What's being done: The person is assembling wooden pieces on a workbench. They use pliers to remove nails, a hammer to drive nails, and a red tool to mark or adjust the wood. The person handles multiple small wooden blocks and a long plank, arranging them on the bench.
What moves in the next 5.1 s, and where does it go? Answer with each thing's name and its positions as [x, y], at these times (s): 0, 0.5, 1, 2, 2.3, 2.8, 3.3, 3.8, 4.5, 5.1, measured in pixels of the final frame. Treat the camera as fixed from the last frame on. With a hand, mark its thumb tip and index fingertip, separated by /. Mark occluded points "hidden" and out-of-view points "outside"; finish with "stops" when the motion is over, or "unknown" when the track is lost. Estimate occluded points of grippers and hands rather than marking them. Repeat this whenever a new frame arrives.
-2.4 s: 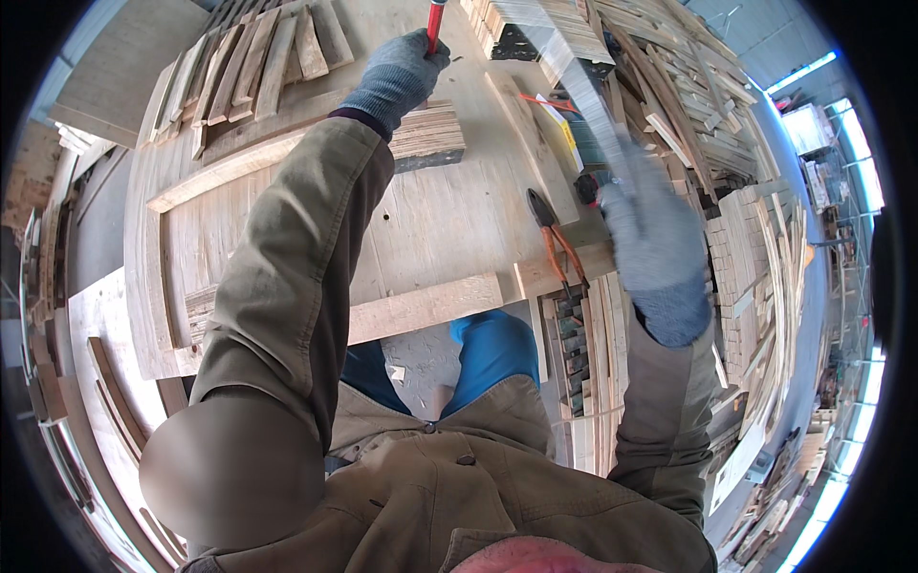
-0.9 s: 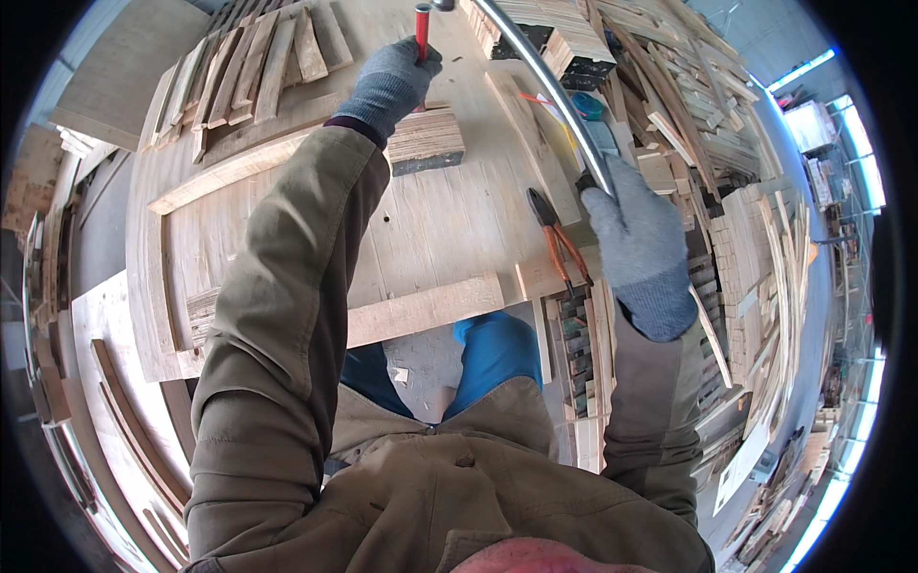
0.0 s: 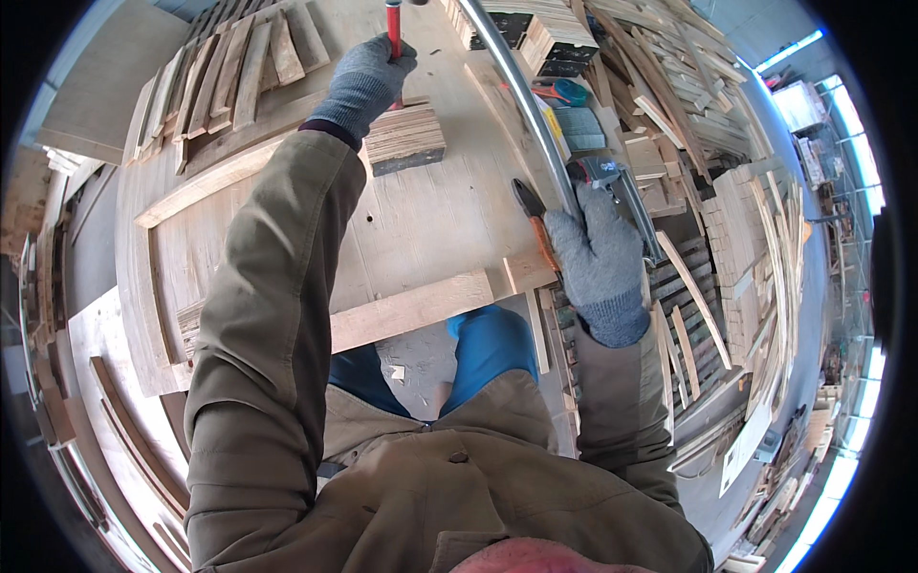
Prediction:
steel claw hammer: [519, 89] [515, 200] [511, 195] [511, 199] [508, 196] [509, 193] [514, 198] [511, 206] [516, 202] [520, 205]
red chisel bar: [394, 46] [388, 59] [395, 82] hidden hidden [313, 364] [284, 360] [313, 329] [352, 295] [407, 310]
left hand: [414, 61]/[405, 56] [409, 9]/[402, 12] outside/[401, 35] [428, 92]/[420, 111] [369, 254]/[376, 257] [296, 383]/[307, 383] [254, 375]/[259, 353] [296, 362]/[309, 359] [357, 336]/[366, 343] [413, 356]/[416, 346]
right hand: [556, 215]/[566, 192] [529, 292]/[533, 291] [522, 279]/[526, 286] [512, 271]/[520, 280] [508, 265]/[519, 270] [513, 257]/[526, 266] [517, 257]/[528, 257] [517, 282]/[536, 251] [541, 292]/[546, 271] [545, 349]/[554, 335]

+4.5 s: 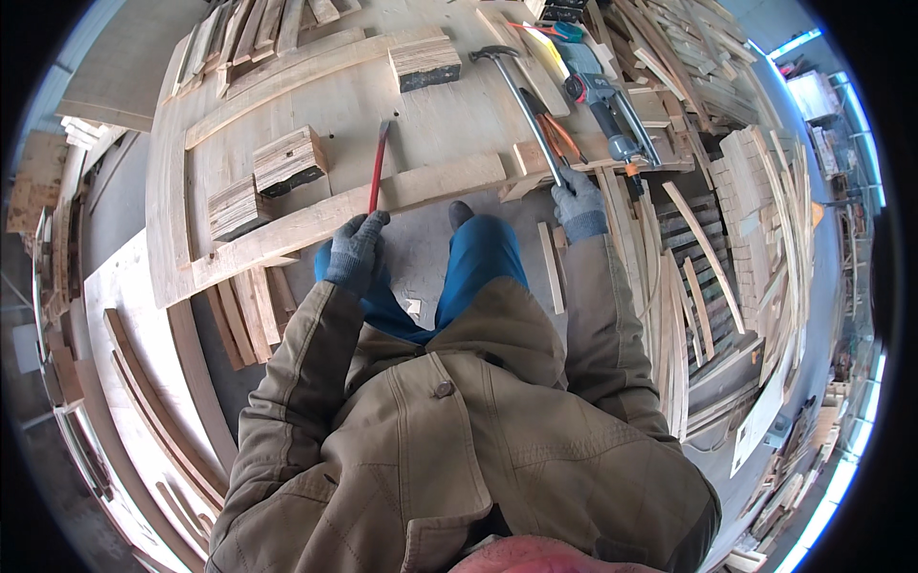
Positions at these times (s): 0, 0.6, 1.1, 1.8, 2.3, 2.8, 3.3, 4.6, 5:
red chisel bar: [377, 175] [428, 179] [508, 154] [508, 140] stops
long curved wooden plank: [301, 74] [301, 74] [301, 74] [301, 74] [301, 74] [301, 74] [301, 74] [292, 94] [265, 188]
left hand: [379, 214]/[387, 225] [431, 223]/[434, 222] [506, 190]/[515, 204] [431, 235]/[436, 239] [342, 256]/[336, 244] [377, 205]/[367, 186] [383, 216]/[369, 195] [379, 208]/[372, 190] [352, 277]/[387, 222]
right hand: [550, 190]/[555, 174] [559, 255]/[566, 244] [546, 276]/[552, 267] [542, 274]/[548, 264] [529, 247]/[537, 231] [529, 116]/[551, 75] [462, 22]/outside [459, 50]/[461, 34] [387, 231]/[399, 214]

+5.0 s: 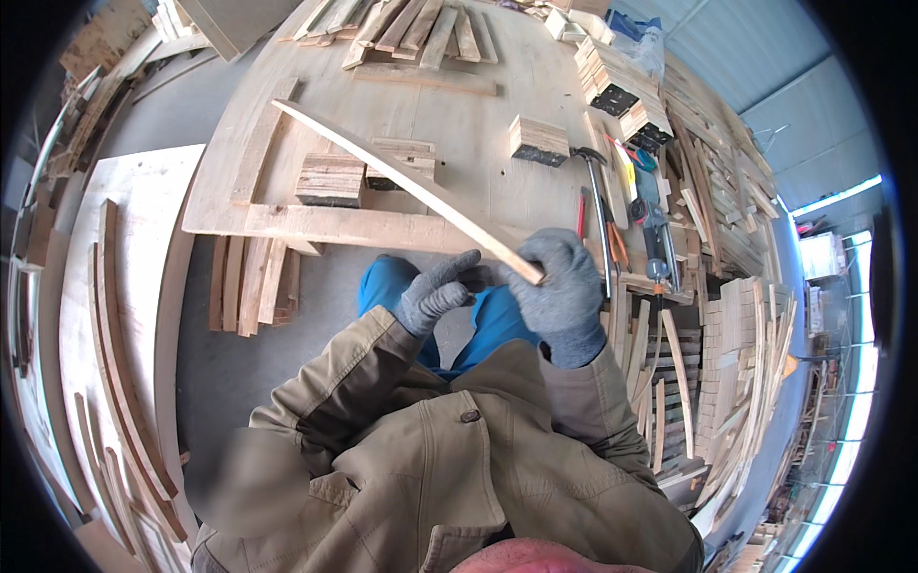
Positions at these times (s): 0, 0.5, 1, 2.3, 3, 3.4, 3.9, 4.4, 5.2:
long curved wooden plank: [402, 178] [357, 227] [237, 212] [282, 281] stops
layered plywood block: [539, 142] [539, 142] [539, 142] [539, 142] [539, 142] [539, 142] [539, 142] [539, 142] [528, 166]
left hand: [456, 292]/[479, 259] [409, 312]/[441, 297] [300, 320]/[293, 307] [223, 310]/[198, 307] [290, 356]/[283, 348] [328, 283]/[323, 269] [450, 245]/[446, 234] [458, 251]/[455, 233] [463, 253]/[458, 231]
right hand: [509, 268]/[530, 259] [430, 371]/[444, 334] [503, 338]/[510, 325] [493, 342]/[499, 332] [487, 342]/[492, 331] [500, 340]/[504, 331] [549, 296]/[576, 265] [562, 175]/[582, 131] [543, 188]/[548, 139]

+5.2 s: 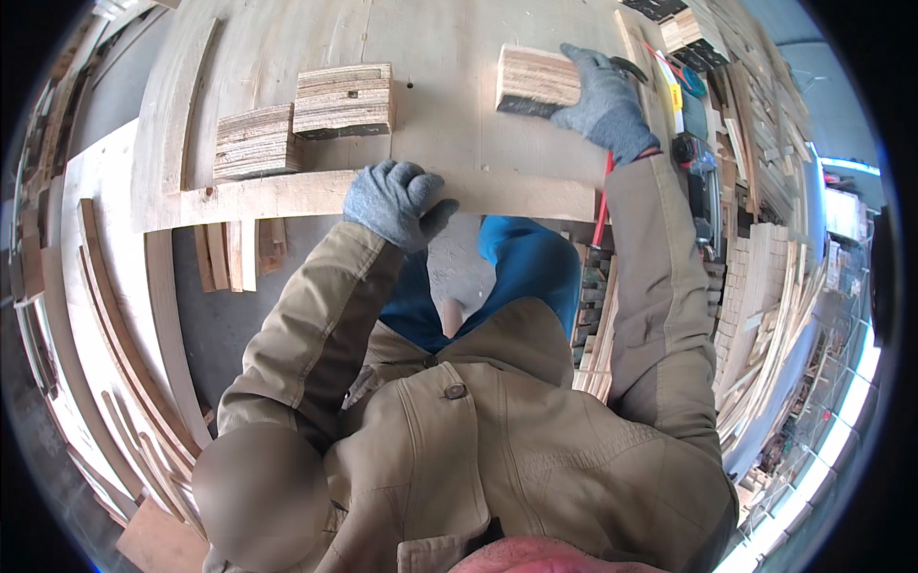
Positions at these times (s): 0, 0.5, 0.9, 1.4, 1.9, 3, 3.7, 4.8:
orange-handled pliers: [655, 187] [655, 187] [655, 187] [655, 187] [655, 187] [656, 171] [684, 391] [526, 388]
layered plywood block: [538, 82] [508, 177] stops
left hand: [447, 209]/[437, 180] [453, 213]/[435, 144] [452, 201]/[434, 144] [437, 186]/[431, 151] [436, 184]/[431, 151] [441, 185]/[427, 150] [449, 186]/[441, 152] [500, 355]/[514, 334]
right hand: [560, 111]/[567, 44] [527, 206]/[541, 134] [587, 216]/[631, 177] [658, 218]/[684, 212] [656, 199]/[671, 200] [659, 183]/[670, 191] [701, 312]/[690, 312] [485, 375]/[487, 369]

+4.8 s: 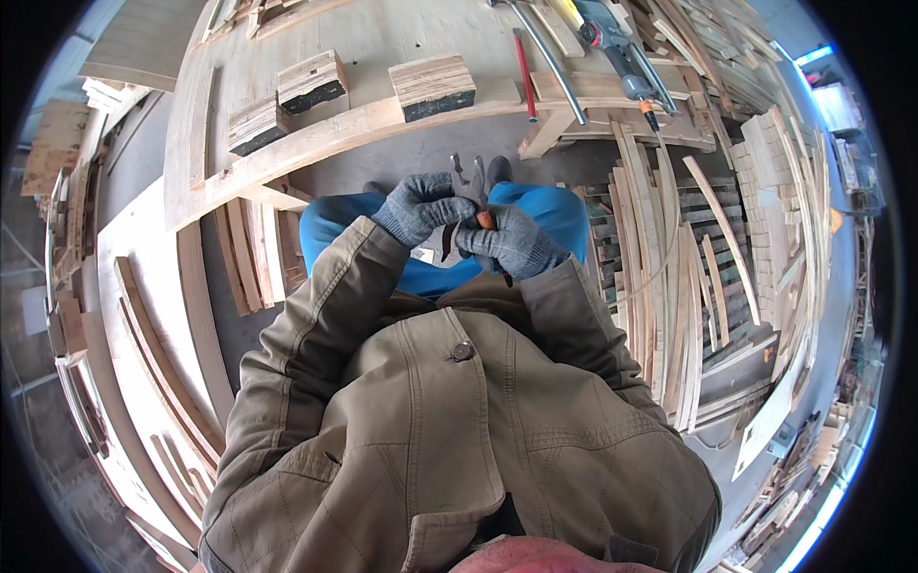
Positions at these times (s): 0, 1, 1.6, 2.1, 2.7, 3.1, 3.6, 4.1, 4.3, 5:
orange-handled pliers: [475, 203] [461, 194] [457, 170] [452, 155] [451, 153] [452, 151] [452, 150] [451, 149] [453, 150] [464, 153]
layered plywood block: [432, 86] [432, 86] [432, 86] [450, 83] stops
left hand: [463, 212]/[475, 196] [457, 190]/[468, 185] [435, 49]/[415, 31] [453, 65]/[440, 62] [453, 65]/[440, 64] [454, 65]/[440, 64] [453, 68]/[440, 62] [453, 66]/[440, 64] stops
right hand: [457, 239]/[463, 240] [448, 259]/[440, 240] [449, 227]/[447, 211] [445, 213]/[446, 201] [442, 205]/[444, 193] [444, 200]/[450, 196] [444, 191]/[444, 193] [437, 188]/[444, 195] [439, 191]/[447, 197] [461, 193]/[461, 188]

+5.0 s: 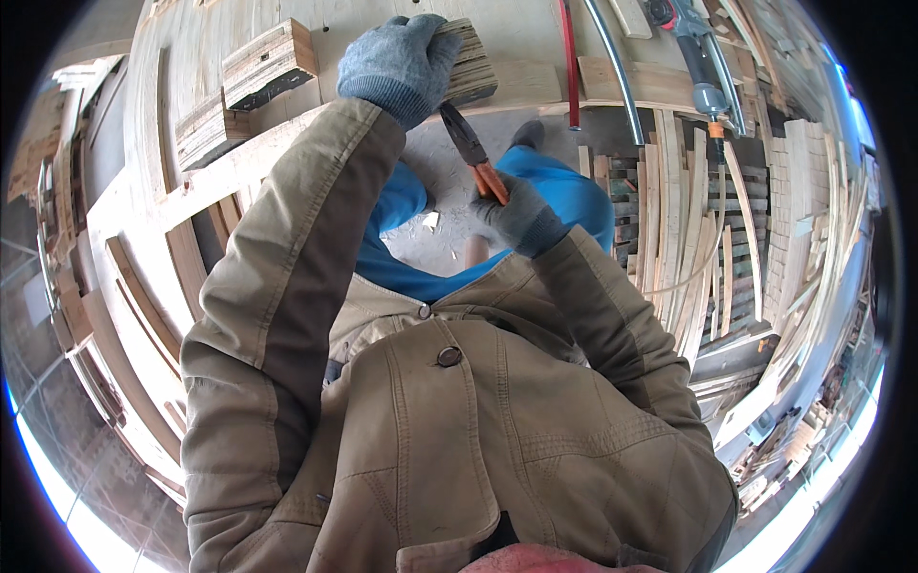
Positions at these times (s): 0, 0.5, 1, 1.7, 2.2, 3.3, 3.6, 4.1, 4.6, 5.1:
orange-handled pliers: [476, 159] [500, 145] [493, 152] [467, 162] [459, 167] [503, 138] [498, 146] [474, 158] [468, 161] [500, 147]
right hand: [470, 205]/[471, 194] [507, 172]/[509, 164] [491, 185]/[496, 174] [452, 204]/[449, 205] [438, 207]/[437, 208] [509, 162]/[512, 149] [499, 170]/[503, 155] [460, 195]/[459, 192] [451, 196]/[451, 204] [501, 166]/[506, 155]

